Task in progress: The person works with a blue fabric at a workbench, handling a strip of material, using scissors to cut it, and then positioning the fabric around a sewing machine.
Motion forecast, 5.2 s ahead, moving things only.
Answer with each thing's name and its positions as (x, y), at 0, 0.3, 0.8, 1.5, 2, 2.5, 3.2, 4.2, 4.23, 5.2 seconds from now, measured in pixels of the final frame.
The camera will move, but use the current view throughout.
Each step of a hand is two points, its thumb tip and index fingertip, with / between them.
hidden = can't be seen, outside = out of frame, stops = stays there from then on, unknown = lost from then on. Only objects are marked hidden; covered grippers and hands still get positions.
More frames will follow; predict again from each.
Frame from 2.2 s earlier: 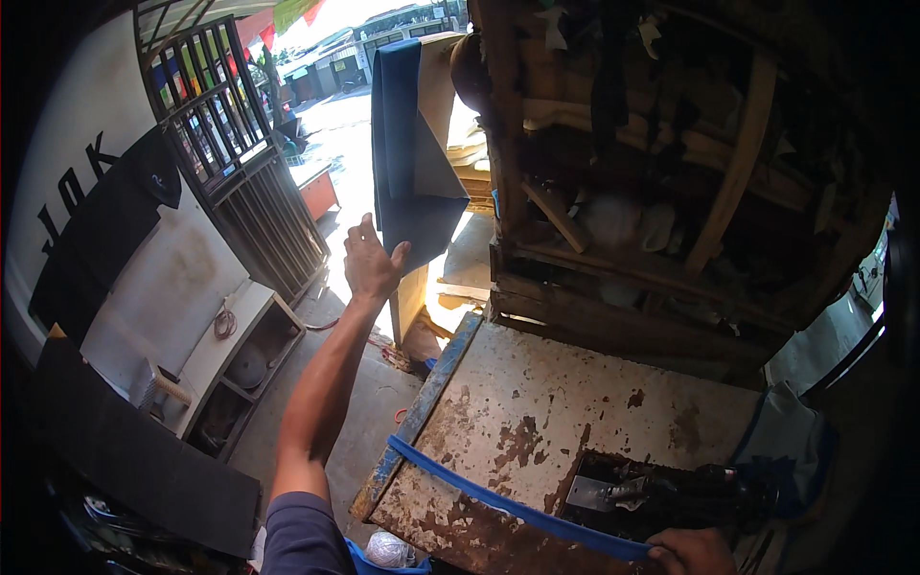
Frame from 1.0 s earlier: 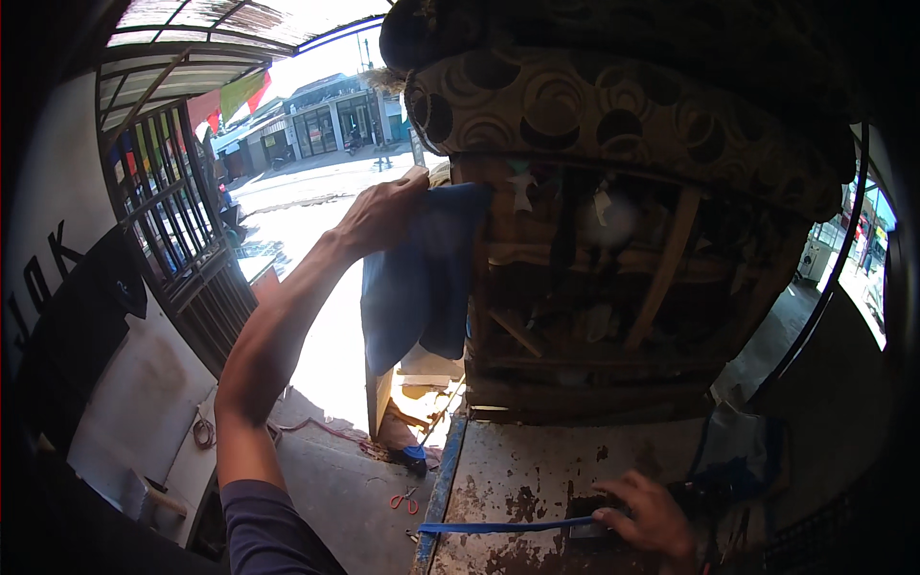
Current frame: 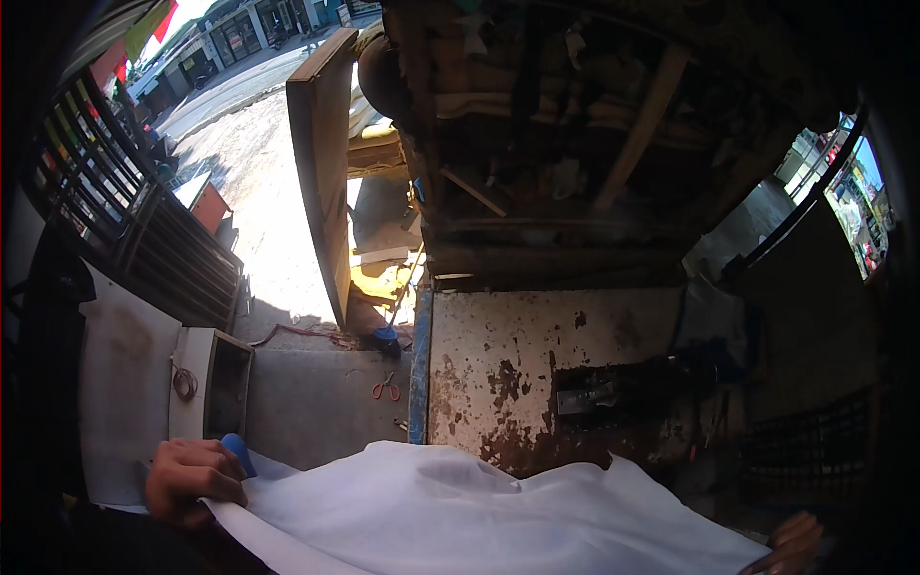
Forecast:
blue fabric panel: (482, 515) (482, 399) (490, 392) (489, 371) (497, 412) stops
blue piping strip: (521, 412) (526, 418) (531, 424) (529, 373) (489, 450) (559, 463) (559, 409) (572, 432) (573, 432) (594, 445)
left hand: (239, 500)/(245, 490) (360, 314)/(351, 302) (471, 393)/(462, 370) (536, 358)/(542, 364) (479, 431)/(481, 416) (582, 456)/(579, 445) (545, 339)/(536, 338) (492, 241)/(482, 233) (490, 240)/(479, 232) (555, 518)/(557, 509)
right hand: (765, 554)/(762, 543) (663, 366)/(666, 366) (643, 419)/(646, 399) (554, 405)/(569, 382) (538, 489)/(539, 465) (561, 495)/(555, 474) (582, 469)/(574, 469) (629, 500)/(621, 506) (633, 499)/(626, 506) (605, 492)/(596, 494)

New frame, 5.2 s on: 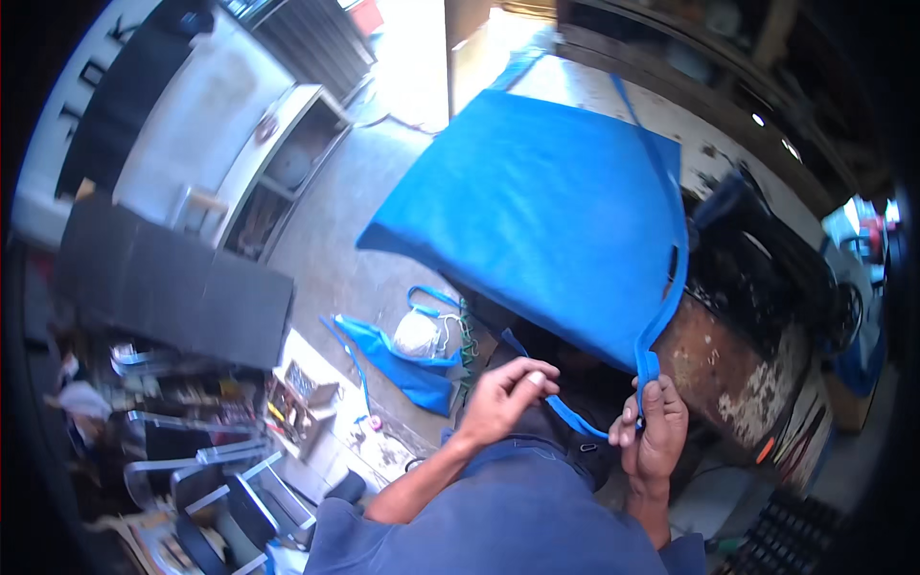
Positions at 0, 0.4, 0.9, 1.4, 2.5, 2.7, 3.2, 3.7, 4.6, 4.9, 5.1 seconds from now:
blue piping strip: (677, 273) (599, 240) (617, 254) (620, 279) (631, 274) (631, 277) (648, 255) (643, 267) (645, 261) (674, 265) (663, 239)
left hand: (546, 378)/(558, 371) (525, 406)/(537, 399) (538, 334)/(548, 318) (632, 178)/(620, 176) (667, 138)/(660, 145) (670, 139)/(664, 148) (650, 118)/(642, 112) (636, 90)/(627, 85) (609, 80)/(603, 78) (475, 285)/(483, 281) (464, 370)/(473, 367)
right hand: (651, 385)/(634, 382) (588, 328)/(572, 312) (645, 343)/(630, 336) (608, 381)/(600, 379) (590, 423)/(586, 424) (589, 428)/(585, 429) (612, 413)/(609, 414) (634, 412)/(639, 410) (641, 415)/(635, 416) (670, 399)/(661, 403) (686, 335)/(678, 345)

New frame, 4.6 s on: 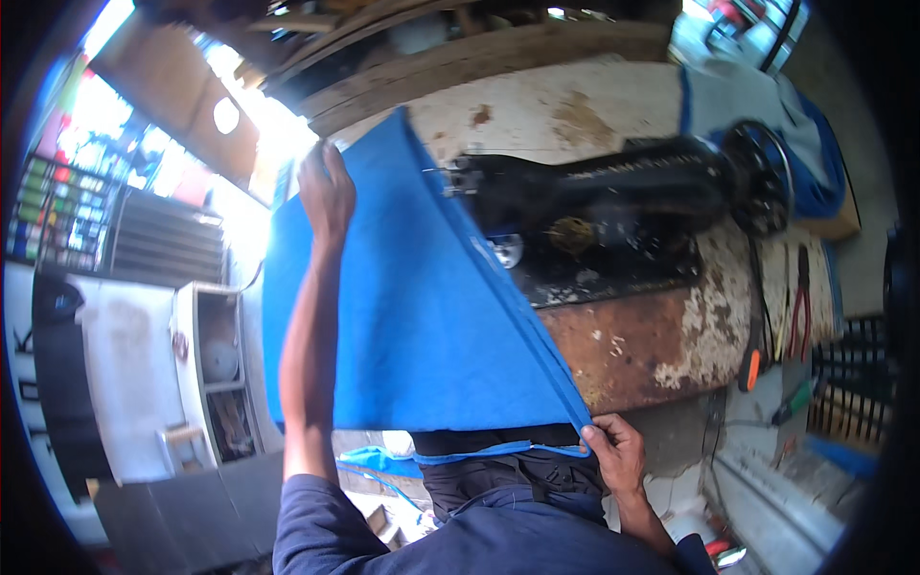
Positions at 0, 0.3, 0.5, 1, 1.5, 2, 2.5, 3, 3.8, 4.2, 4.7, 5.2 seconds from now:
blue piping strip: (496, 285) (516, 280) (467, 290) (431, 302) (407, 371) (412, 323) (416, 334) (397, 357) outside outside (381, 534) (366, 529)
blue and grey crumpled cloth: (769, 129) (769, 129) (769, 129) (769, 129) (769, 129) (769, 129) (769, 129) (806, 88) (835, 285) (835, 285) hidden hidden
left hand: (333, 154)/(333, 151) (360, 433)/(366, 422) (417, 479)/(425, 471) (371, 467)/(376, 456) (472, 442)/(476, 423) (449, 420)/(454, 422) (445, 433)/(450, 436) (339, 449)/(352, 452) unknown
right hand: (587, 428)/(586, 428) (598, 409)/(594, 414) (557, 365)/(557, 377) (499, 333)/(488, 334) (499, 402)/(488, 405) (571, 440)/(570, 424) (789, 302)/(808, 277) unknown

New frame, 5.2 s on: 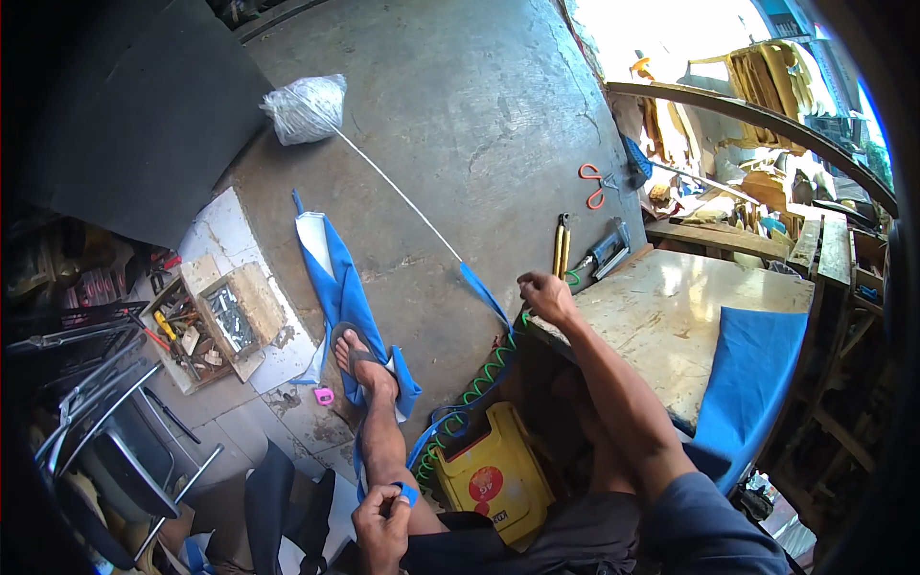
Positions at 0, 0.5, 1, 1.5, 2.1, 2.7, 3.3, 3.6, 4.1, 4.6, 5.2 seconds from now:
blue piping strip: (402, 493) (378, 395) (420, 409) outside outside outside outside outside outside (554, 571) (690, 554)
orange-handled scissors: (597, 184) (605, 179) (547, 236) (540, 570) (577, 568) outside outside outside outside (673, 545) (689, 532)
left hand: (402, 498)/(403, 499) (371, 438)/(371, 441) (424, 437)/(426, 436) outside/(437, 574) outside outside outside outside outside (562, 571)/(557, 558) outside
right hand: (524, 283)/(520, 282) (595, 198)/(600, 204) (519, 234)/(520, 221) (554, 548)/(520, 531) (598, 545)/(561, 546) outside outside outside outside (664, 562)/(682, 548) (698, 552)/(690, 555)

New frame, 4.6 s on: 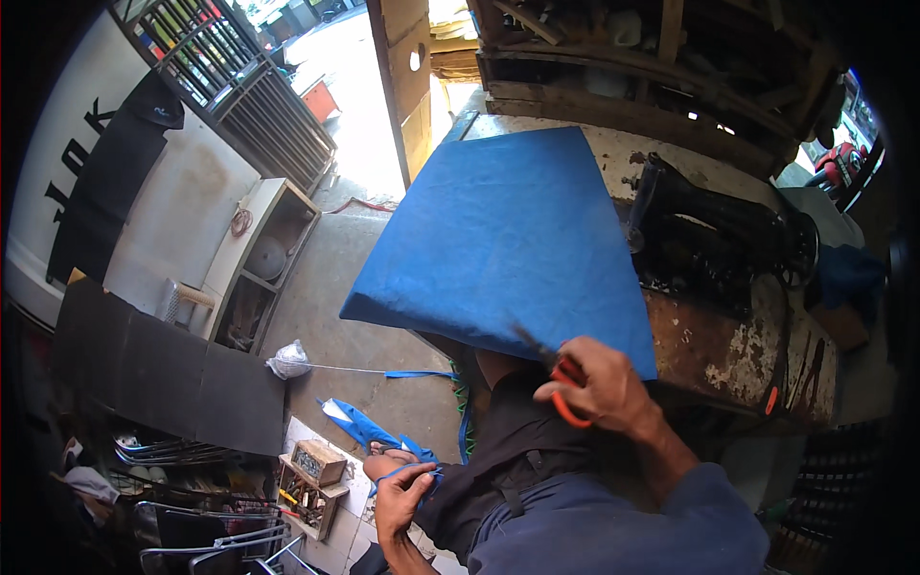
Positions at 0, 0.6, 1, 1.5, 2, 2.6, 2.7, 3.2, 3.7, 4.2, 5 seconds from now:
blue piping strip: (410, 470) (568, 356) (622, 294) (625, 302) (549, 247) (548, 278) (548, 271) (552, 264) (547, 263) stops
orange-handled scissors: (558, 374) (722, 327) (722, 327) (722, 327) (722, 327) (722, 327) (722, 327) (722, 327) (707, 343) (660, 422) (656, 413)
left hand: (428, 473)/(431, 466) (593, 455)/(603, 442) (530, 457)/(532, 454) (469, 459)/(472, 450) (503, 429)/(505, 427) (577, 417)/(579, 418) (578, 403)/(580, 409) (578, 396)/(586, 399) (583, 387)/(588, 387) (579, 373)/(585, 374) (583, 371)/(587, 372)
right hand: (544, 400)/(568, 363) (590, 342)/(559, 358) (652, 222)/(632, 227) (725, 113)/(708, 112) (581, 65)/(598, 80) (609, 418)/(605, 418) (606, 432)/(608, 424) (642, 404)/(647, 396) (713, 353)/(724, 328) (659, 439)/(684, 426) (663, 426)/(679, 418)

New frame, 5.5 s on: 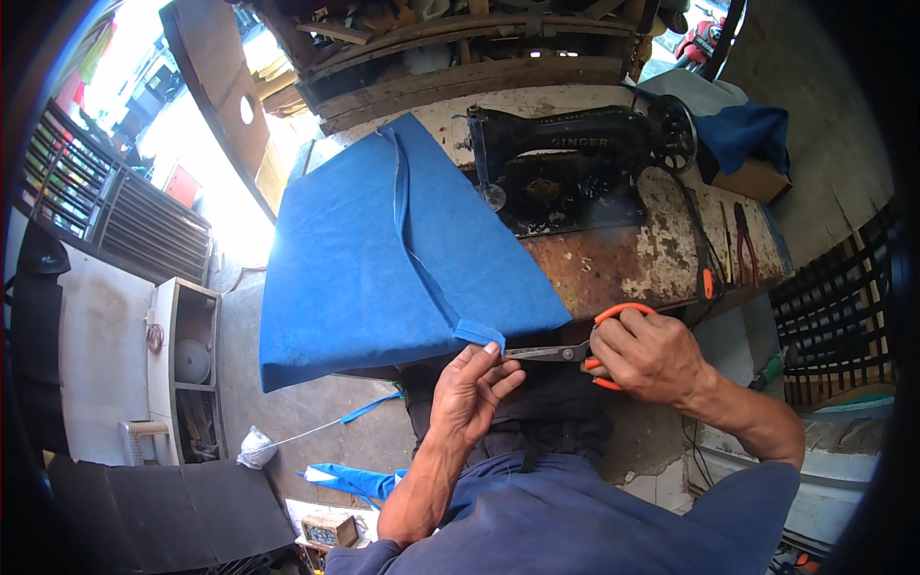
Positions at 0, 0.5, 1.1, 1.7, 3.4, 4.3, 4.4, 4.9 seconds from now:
blue piping strip: (407, 253) (407, 253) (408, 252) (411, 256) (413, 260) (450, 292) (455, 289) (407, 245)
orange-handled scissors: (581, 352) (575, 353) (572, 353) (568, 360) (630, 245) (646, 246) stops
left hand: (490, 346)/(493, 350) (488, 348)/(492, 350) (492, 350)/(493, 355) (500, 355)/(500, 360) (494, 357)/(496, 352) (328, 189)/(343, 190) (315, 183)/(327, 183) (309, 130)/(306, 138)
right hand: (601, 357)/(609, 341) (595, 363)/(606, 344) (593, 362)/(603, 342) (589, 367)/(598, 348) (622, 275)/(635, 249) (611, 415)/(607, 436) (627, 417)/(617, 437) (508, 371)/(496, 389)

